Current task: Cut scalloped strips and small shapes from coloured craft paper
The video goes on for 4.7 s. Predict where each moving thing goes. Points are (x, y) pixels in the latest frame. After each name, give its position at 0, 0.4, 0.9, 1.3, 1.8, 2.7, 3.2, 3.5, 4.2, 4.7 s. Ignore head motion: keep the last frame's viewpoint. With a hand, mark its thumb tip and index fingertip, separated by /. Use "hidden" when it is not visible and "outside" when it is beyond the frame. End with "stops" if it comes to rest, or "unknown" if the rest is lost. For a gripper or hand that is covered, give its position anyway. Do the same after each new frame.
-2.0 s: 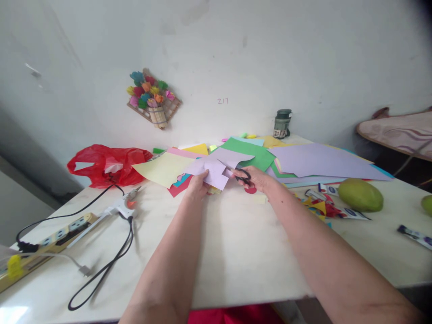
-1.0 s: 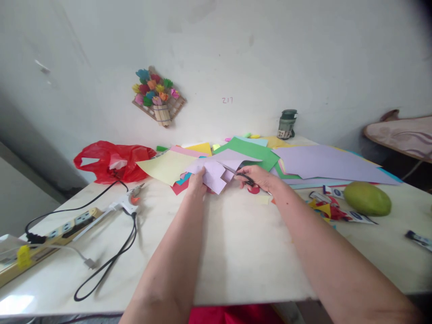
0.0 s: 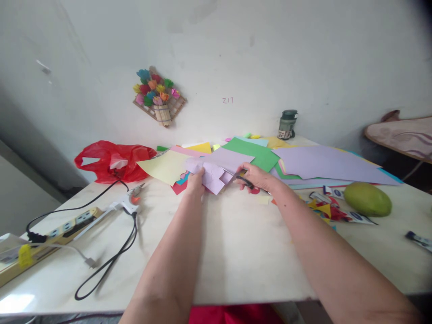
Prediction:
lilac paper strip with drawn circles: (212, 176) (215, 178) (217, 179) (217, 180) (216, 181) (222, 176) (223, 175) (224, 174) (223, 173) (220, 176)
lilac paper sheet with cut edge: (231, 161) (239, 163) (244, 164) (247, 165) (242, 164) (239, 161) stops
left hand: (204, 167)/(200, 163) (210, 168)/(206, 163) (214, 170)/(211, 164) (214, 170)/(212, 165) (208, 166)/(209, 164) (214, 165)/(210, 162) (214, 166)/(211, 161) (214, 166)/(210, 161) (213, 166)/(210, 161) (209, 165)/(207, 163)
right hand: (232, 182)/(236, 172) (238, 179)/(239, 185) (240, 181)/(240, 185) (245, 184)/(244, 185) (245, 185)/(249, 186) (238, 178)/(243, 182) (236, 174)/(242, 181) (235, 172)/(241, 178) (232, 173)/(241, 178) (232, 174)/(239, 180)

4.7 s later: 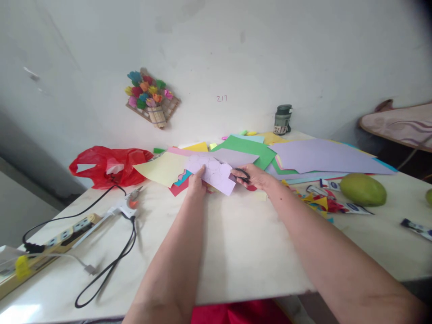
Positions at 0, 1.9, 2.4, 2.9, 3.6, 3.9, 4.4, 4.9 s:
lilac paper strip with drawn circles: (217, 175) (212, 181) (212, 181) (212, 181) (210, 185) (213, 185) (215, 184) (218, 182)
lilac paper sheet with cut edge: (232, 158) (244, 164) (244, 164) (244, 163) (248, 165) (249, 158) (243, 161) (244, 163)

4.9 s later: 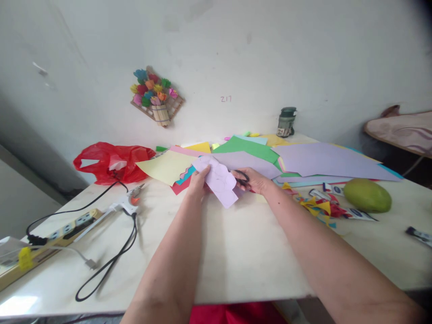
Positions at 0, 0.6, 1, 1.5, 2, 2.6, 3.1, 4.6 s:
lilac paper strip with drawn circles: (220, 182) (222, 180) (224, 179) (222, 177) (217, 179) (215, 176) (215, 175) (220, 185)
right hand: (229, 178)/(236, 181) (228, 172)/(231, 179) (227, 168)/(225, 174) (224, 169)/(228, 176) (222, 172)/(228, 178) (223, 169)/(226, 179) (222, 169)/(227, 177) (229, 174)/(237, 181)

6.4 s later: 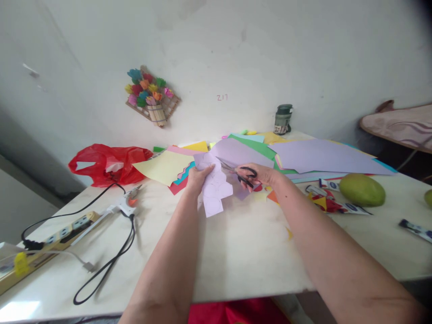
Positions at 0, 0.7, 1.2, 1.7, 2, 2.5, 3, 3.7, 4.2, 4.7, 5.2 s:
lilac paper strip with drawn circles: (215, 188) (215, 190) (216, 190) (211, 189) (210, 190) (215, 193) (218, 193) (226, 193) (232, 189) (230, 187) (227, 187)
lilac paper sheet with cut edge: (242, 158) (246, 157) (247, 160) (245, 163) (245, 166) stops

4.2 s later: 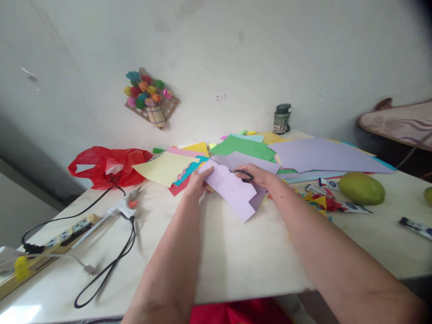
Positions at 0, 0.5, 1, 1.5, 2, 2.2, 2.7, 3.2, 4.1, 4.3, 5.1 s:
black-handled scissors: (236, 174) (235, 172) (232, 172) (231, 171) (230, 173) (230, 172) (230, 171) (230, 173) (227, 171) (228, 171) (245, 156)
lilac paper strip with drawn circles: (232, 190) (229, 187) (227, 187) (227, 188) (222, 190) (222, 190) (223, 188) (221, 189) (221, 195) (219, 196) (213, 189)
left hand: (214, 167)/(213, 167) (215, 168)/(213, 167) (214, 167)/(212, 167) (212, 167)/(210, 166) (210, 166)/(209, 165) (213, 166)/(212, 166) (215, 167)/(213, 171) (212, 167)/(211, 166) (215, 167)/(214, 169) (213, 167)/(212, 169) (203, 165)/(202, 170)
right hand: (233, 178)/(240, 178) (229, 175)/(237, 177) (225, 174)/(233, 178) (224, 174)/(233, 178) (224, 173)/(230, 178) (225, 171)/(232, 178) (223, 171)/(232, 177) (222, 173)/(230, 178) (223, 171)/(231, 177) (223, 173)/(231, 177) (239, 163)/(243, 162)

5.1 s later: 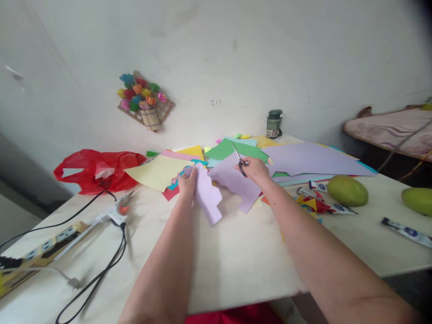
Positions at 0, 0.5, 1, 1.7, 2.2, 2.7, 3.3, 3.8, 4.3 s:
black-handled scissors: (240, 160) (238, 166) (237, 168) (242, 155) (232, 166) (213, 178) (215, 180) (216, 179) (221, 174)
lilac paper strip with drawn circles: (208, 193) (212, 210) (212, 210) (212, 210) (212, 210) (212, 210) (212, 210) (212, 210) (214, 193)
lilac paper sheet with cut edge: (236, 176) (239, 177) (244, 175) (234, 161) (194, 165) (156, 170) (154, 174) stops
left hand: (198, 169)/(196, 174) (203, 179)/(200, 166) (217, 170)/(209, 163) (210, 158)/(209, 162) unknown
right hand: (233, 167)/(238, 166) (234, 171)/(238, 171) (233, 174)/(238, 174) (237, 163)/(242, 162) (229, 172)/(233, 170) (216, 186)/(217, 182) (217, 187)/(218, 182) (218, 185)/(219, 181) (218, 180)/(218, 174)

